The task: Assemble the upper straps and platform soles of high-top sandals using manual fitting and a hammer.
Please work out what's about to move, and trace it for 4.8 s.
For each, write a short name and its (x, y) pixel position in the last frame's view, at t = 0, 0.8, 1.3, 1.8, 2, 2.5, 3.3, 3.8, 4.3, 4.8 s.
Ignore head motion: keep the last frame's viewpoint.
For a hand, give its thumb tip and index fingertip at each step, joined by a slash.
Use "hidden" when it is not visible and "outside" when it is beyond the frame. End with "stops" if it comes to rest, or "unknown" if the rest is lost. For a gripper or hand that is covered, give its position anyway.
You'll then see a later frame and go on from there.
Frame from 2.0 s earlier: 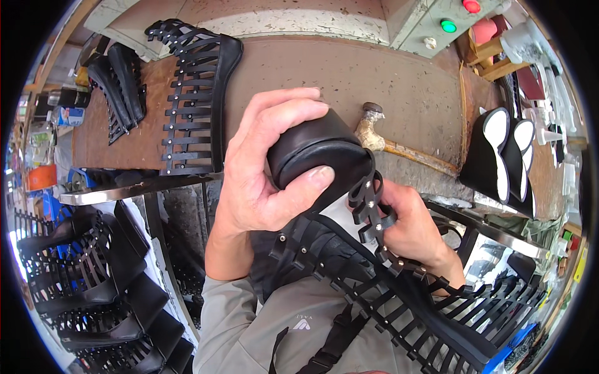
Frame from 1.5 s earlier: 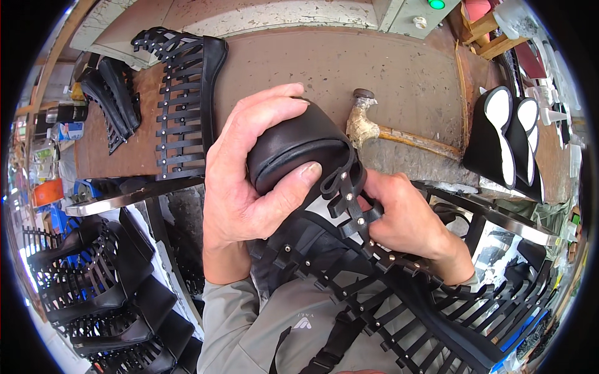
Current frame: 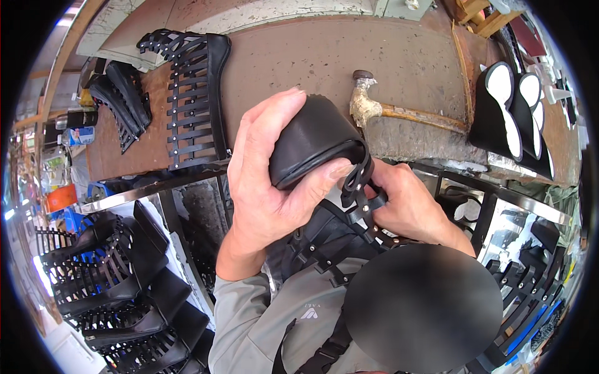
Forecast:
black strappy high-top sandal with wedge platform: (332, 192) (404, 195) (409, 166) (353, 332) (349, 328) (358, 333) (383, 298) (364, 256) (364, 252) (370, 231)
left hand: (349, 167)/(304, 99) (329, 105)/(290, 64) (293, 245)/(282, 219) (304, 331)/(294, 253) (309, 340)/(295, 260) (323, 348)/(307, 287) (351, 297)/(324, 259) (330, 272)/(313, 207) (346, 256)/(310, 200) (333, 225)/(315, 195)
right hand: (363, 199)/(360, 182) (470, 177)/(431, 165) (440, 129)/(424, 123) (335, 312)/(337, 293) (340, 298)/(339, 296) (346, 305)/(339, 296) (366, 285)/(354, 265) (349, 249)/(349, 226) (358, 241)/(354, 219) (343, 235)/(339, 217)

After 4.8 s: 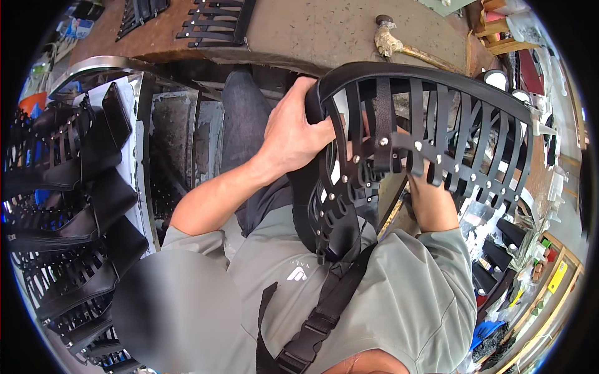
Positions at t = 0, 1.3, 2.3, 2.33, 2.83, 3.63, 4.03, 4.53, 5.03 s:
black strappy high-top sandal with wedge platform: (374, 140) (255, 241) (291, 181) (292, 178) (252, 61) (345, 211) (345, 193) (320, 168) (285, 144)
black wedge sole with white top: (491, 82) (491, 82) (491, 82) (491, 82) (491, 82) (491, 82) (491, 82) (498, 93) outside
left hand: (344, 118)/(325, 95) (255, 236)/(270, 195) (307, 117)/(326, 27) (311, 122)/(327, 29) (229, 29)/(276, 27) (323, 201)/(306, 116) (309, 176)/(288, 112) (249, 98)/(275, 90) (201, 108)/(227, 96)
right hand: (348, 137)/(341, 126) (326, 228)/(337, 157) (356, 172)/(339, 92) (354, 174)/(342, 93) (316, 68)/(279, 76) (342, 166)/(348, 89) (323, 153)/(333, 84) (479, 103)/(498, 113) outside

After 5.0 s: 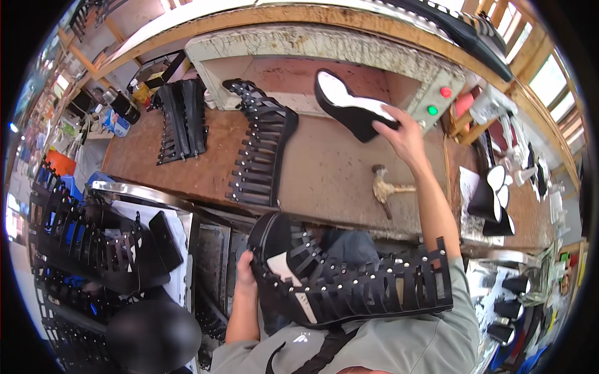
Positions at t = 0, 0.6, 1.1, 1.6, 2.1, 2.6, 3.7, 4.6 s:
black strappy high-top sandal with wedge platform: (314, 280) (320, 289) (355, 319) (349, 339) (344, 333) (334, 320) (323, 319) (337, 330)
black wedge sole with white top: (354, 108) (323, 78) hidden hidden hidden hidden hidden hidden
wooden-handled hammer: (389, 188) (389, 188) (385, 235) (370, 320) (382, 330) (372, 295) (386, 333) (371, 330)
left hand: (245, 252)/(264, 243) (233, 267)/(252, 254) (294, 318)/(298, 281) (315, 332)/(305, 281) (318, 322)/(307, 278) (312, 283)/(317, 243) (285, 279)/(298, 266) (318, 297)/(320, 256)
right hand: (380, 126)/(387, 109) (390, 170)/(381, 149) (393, 199)/(373, 192) (376, 328)/(358, 312) (378, 346)/(366, 333) (377, 295)/(368, 277) (379, 350)/(364, 345) (375, 345)/(367, 329)

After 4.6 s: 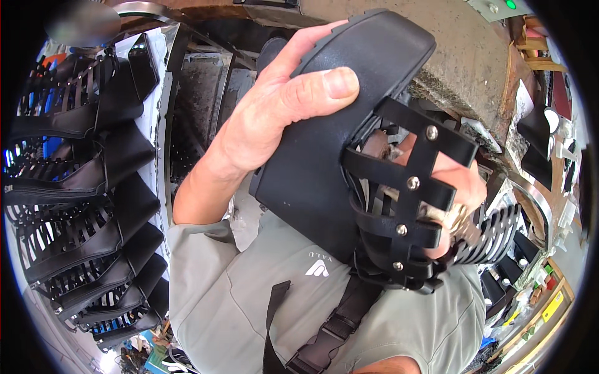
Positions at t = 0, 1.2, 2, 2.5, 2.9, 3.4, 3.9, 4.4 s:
black strappy high-top sandal with wedge platform: (365, 173) (392, 103) (416, 217) (413, 82) (410, 118) (386, 125) (385, 146) (382, 138)
wooden-handled hammer: (426, 192) hidden hidden (455, 83) (480, 121) (437, 159) (436, 159) (448, 227)
left hand: (351, 78)/(358, 38) (332, 118)/(330, 53) (343, 218)/(361, 161) (414, 65)/(388, 41) (414, 38)/(387, 73) (370, 31)/(371, 66) (374, 39)/(366, 72) (375, 33)/(368, 62)
right hand: (421, 226)/(418, 188) (385, 110)/(376, 86) (392, 74)/(371, 65) (463, 47)/(423, 42) (495, 125)/(444, 98) (444, 180)/(424, 159) (468, 197)/(436, 139) (417, 250)/(416, 205)

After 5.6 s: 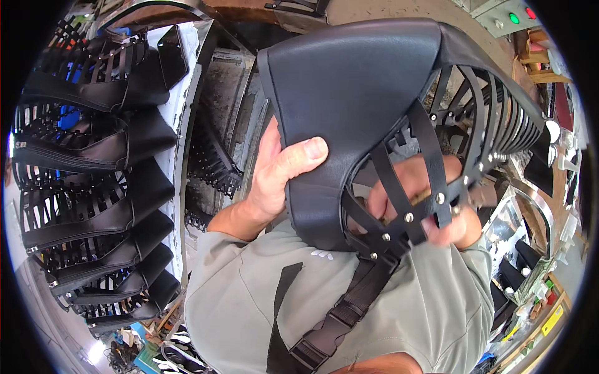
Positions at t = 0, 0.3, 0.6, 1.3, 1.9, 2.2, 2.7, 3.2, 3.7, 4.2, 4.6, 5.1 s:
black strappy high-top sandal with wedge platform: (384, 131) (378, 128) (368, 125) (386, 123) (302, 22) (301, 19) outside (369, 1) outside hidden hidden hidden
wooden-handled hammer: (435, 210) (439, 220) (447, 211) (442, 205) (453, 49) (463, 68) stops
left hand: (320, 143)/(329, 105) (305, 145)/(316, 105) (300, 142)/(311, 102) (324, 143)/(340, 92) (242, 16)/outside (240, 4)/outside outside (223, 26)/outside (314, 54)/outside unknown
right hand: (417, 231)/(391, 212) (410, 243)/(393, 225) (413, 246)/(393, 222) (429, 237)/(418, 213) (457, 56)/(453, 38) (430, 122)/(453, 64) (400, 136)/(429, 85) (495, 118)/(499, 64) (447, 45)/outside unknown

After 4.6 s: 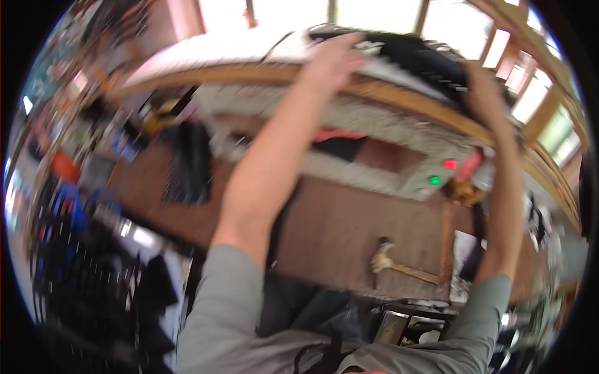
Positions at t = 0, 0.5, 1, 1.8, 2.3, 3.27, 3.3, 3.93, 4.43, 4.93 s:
black strappy high-top sandal with wedge platform: (421, 64) (434, 58) stops
black wedge sole with white top: (337, 143) (337, 143) (337, 143) (337, 143) (337, 143) (328, 139) (328, 139) (332, 232) (352, 329) (318, 245)
black studded strappy sandal upper: (261, 211) (261, 211) (261, 211) (283, 212) (285, 225) (268, 339) (272, 338) (280, 330) (328, 331) (426, 313)
black studded strappy sandal upper: (198, 161) (198, 161) (203, 166) (264, 240) (343, 214) (264, 205) stops
left hand: (346, 44)/(347, 43) (225, 212)/(220, 208) (233, 216)/(226, 213) (285, 231)/(282, 221) (203, 174)/(212, 176) (253, 331)/(255, 314) (258, 324)/(261, 310) (254, 305)/(259, 295) (299, 335)/(300, 304) (282, 232)/(264, 220)
right hand: (463, 82)/(456, 57) (248, 172)/(244, 161) (175, 136)/(183, 118) (295, 124)/(315, 82) (360, 173)/(353, 177) (345, 138)/(365, 137) (347, 136)/(365, 134) (358, 223)/(370, 200) (351, 326)/(364, 316) (387, 286)/(388, 269)

